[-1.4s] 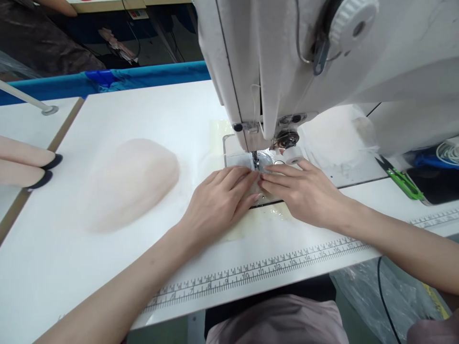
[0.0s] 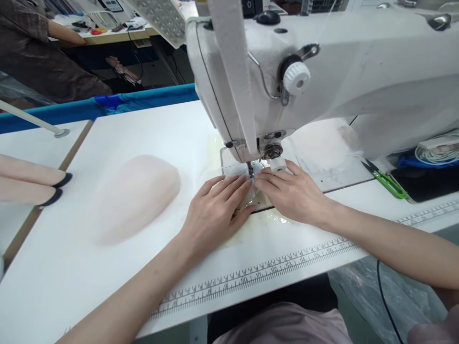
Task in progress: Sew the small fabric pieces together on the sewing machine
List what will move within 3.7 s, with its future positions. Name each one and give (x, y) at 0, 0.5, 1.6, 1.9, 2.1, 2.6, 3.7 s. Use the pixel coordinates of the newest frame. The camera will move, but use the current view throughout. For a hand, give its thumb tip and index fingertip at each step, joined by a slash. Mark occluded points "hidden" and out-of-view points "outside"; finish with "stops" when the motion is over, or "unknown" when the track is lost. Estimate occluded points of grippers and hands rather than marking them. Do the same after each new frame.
sheer white fabric pieces: (245, 178) (247, 183) (243, 179) (244, 179) (243, 179) (241, 178) (236, 174)
left hand: (253, 203)/(253, 182) (250, 190)/(252, 180) (249, 205)/(260, 192) (249, 203)/(260, 191) (249, 201)/(259, 188) (249, 209)/(258, 196) (238, 185)/(241, 172)
right hand: (269, 184)/(257, 183) (258, 177)/(258, 180) (264, 195)/(258, 196) (261, 195)/(258, 193) (260, 193)/(258, 190) (271, 182)/(258, 187) (271, 180)/(258, 180)

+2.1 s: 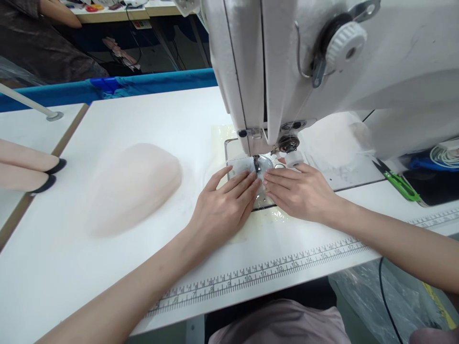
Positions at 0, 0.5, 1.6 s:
left hand: (255, 196)/(266, 184) (256, 205)/(264, 192) (244, 179)/(246, 166)
right hand: (268, 189)/(264, 185) (279, 178)/(264, 183) (279, 175)/(265, 175)

